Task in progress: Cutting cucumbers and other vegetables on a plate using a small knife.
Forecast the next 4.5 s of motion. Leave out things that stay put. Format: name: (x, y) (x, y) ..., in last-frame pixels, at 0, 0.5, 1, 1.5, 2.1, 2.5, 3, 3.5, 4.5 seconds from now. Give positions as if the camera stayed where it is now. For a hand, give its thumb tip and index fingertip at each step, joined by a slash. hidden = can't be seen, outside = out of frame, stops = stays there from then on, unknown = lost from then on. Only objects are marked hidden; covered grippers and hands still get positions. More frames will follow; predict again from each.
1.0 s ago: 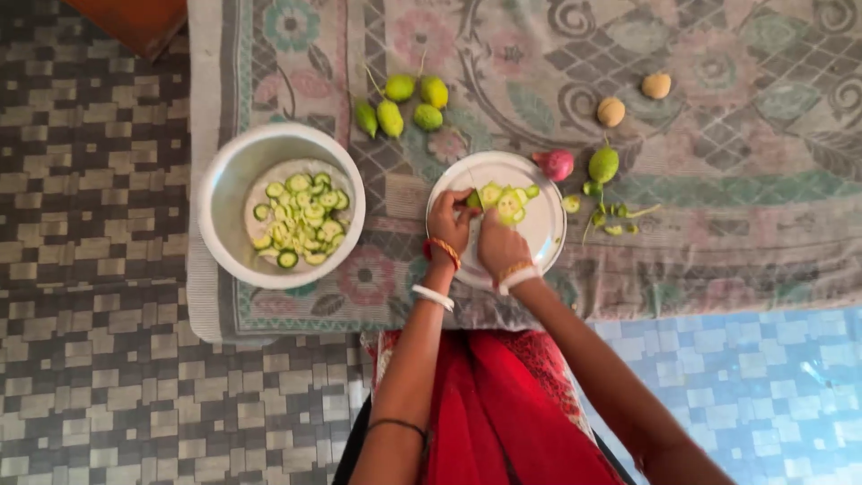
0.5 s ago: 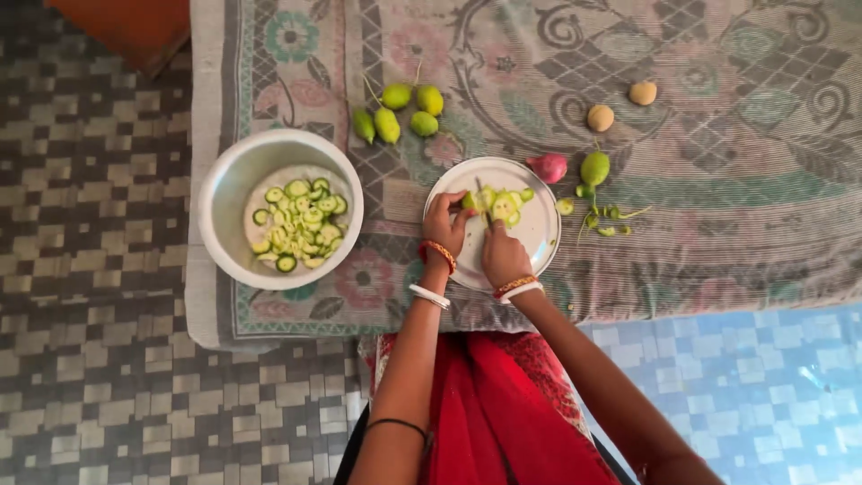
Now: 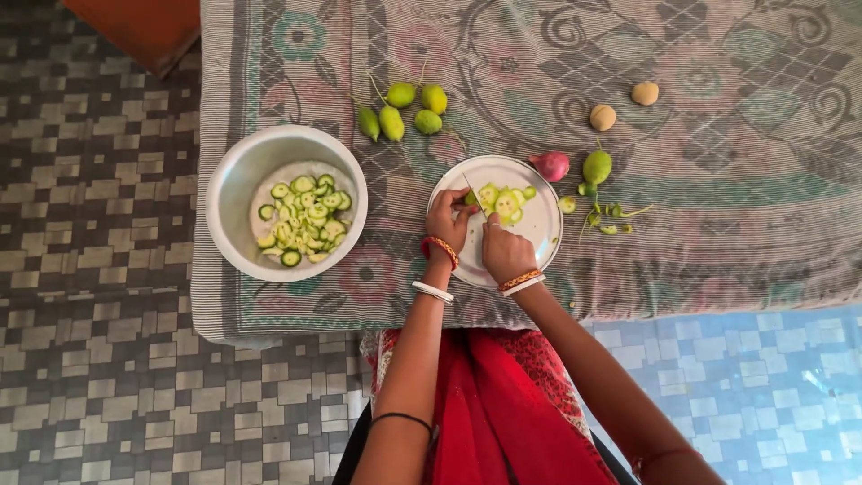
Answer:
small knife: (477, 199) (476, 200) (478, 198) (478, 198) (477, 204) (474, 197) (477, 219) (555, 229) hidden
green cucumber end piece: (470, 198) (470, 198) (470, 197) (469, 195) (468, 195) (467, 196) (463, 188) (466, 202) (451, 215)
left hand: (473, 207)/(467, 192) (473, 204)/(465, 193) (470, 200)/(466, 190) (466, 200)/(464, 189) (466, 200)/(463, 189) (468, 201)/(463, 190) (467, 196)/(461, 181) (467, 210)/(467, 190) (495, 224)/(500, 188)
right hand: (484, 229)/(494, 220) (484, 225)/(491, 213) (486, 224)/(491, 210) (484, 223)/(488, 214) (483, 229)/(487, 220) (481, 226)/(486, 219) (485, 245)/(489, 237) (541, 248)/(553, 242) (500, 238)/(512, 202)

